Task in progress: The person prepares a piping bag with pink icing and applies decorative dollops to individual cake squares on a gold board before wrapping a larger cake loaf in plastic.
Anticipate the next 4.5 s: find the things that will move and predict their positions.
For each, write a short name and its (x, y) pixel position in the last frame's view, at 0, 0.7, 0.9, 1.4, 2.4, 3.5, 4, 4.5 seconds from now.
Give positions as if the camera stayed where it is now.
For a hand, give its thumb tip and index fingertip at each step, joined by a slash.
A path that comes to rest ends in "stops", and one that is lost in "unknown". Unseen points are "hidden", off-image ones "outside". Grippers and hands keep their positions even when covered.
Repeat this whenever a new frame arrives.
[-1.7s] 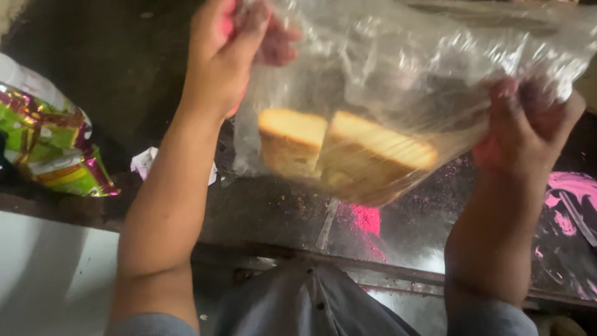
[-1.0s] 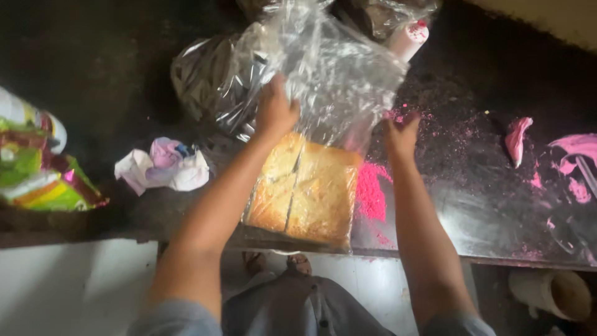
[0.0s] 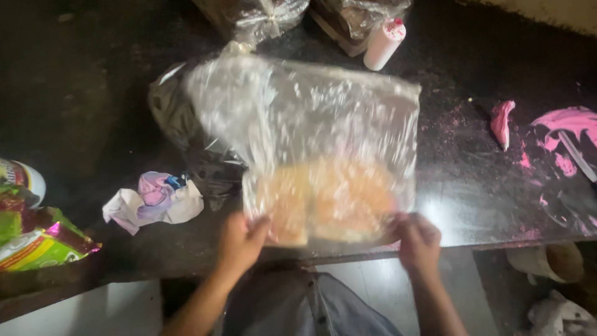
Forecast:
yellow sponge cake in clear plastic bag: (322, 191) (313, 213) (303, 207) (258, 197) (225, 45) (255, 19) stops
long metal cake knife: (346, 146) (346, 146) (346, 146) (346, 146) (346, 146) (343, 152) (359, 159) (473, 136)
dark cake in knotted clear plastic bag: (194, 126) (194, 126) (194, 126) (194, 126) (194, 126) (219, 102) (215, 111) (215, 111)
left hand: (271, 217)/(272, 221) (318, 229)/(313, 201) (313, 215)/(301, 189) (256, 183)/(271, 174) (163, 31)/(179, 28) (241, 122)/(243, 118) (292, 209)/(286, 198) (429, 240)/(427, 230)
right hand: (404, 222)/(399, 230) (357, 227)/(355, 226) (345, 235)/(333, 216) (311, 219)/(322, 187) (314, 7)/(307, 20) (336, 220)/(346, 212) (365, 212)/(363, 203) (427, 229)/(423, 224)

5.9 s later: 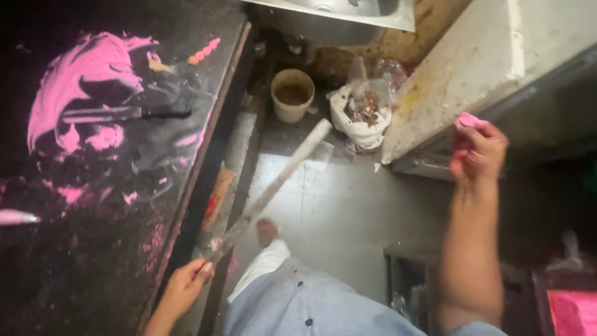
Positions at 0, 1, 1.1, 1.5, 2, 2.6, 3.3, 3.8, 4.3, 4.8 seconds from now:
long metal cake knife: (271, 191) (302, 28) (299, 31) (273, 40) (162, 199) outside outside outside stops
left hand: (209, 266)/(212, 271) (285, 84)/(290, 94) (290, 84)/(296, 93) (289, 113)/(296, 120) (271, 249)/(281, 246) outside outside outside outside outside
right hand: (463, 122)/(466, 119) (392, 71)/(394, 73) (393, 66)/(397, 65) (375, 59)/(380, 56) (287, 99)/(284, 91) outside outside outside outside outside

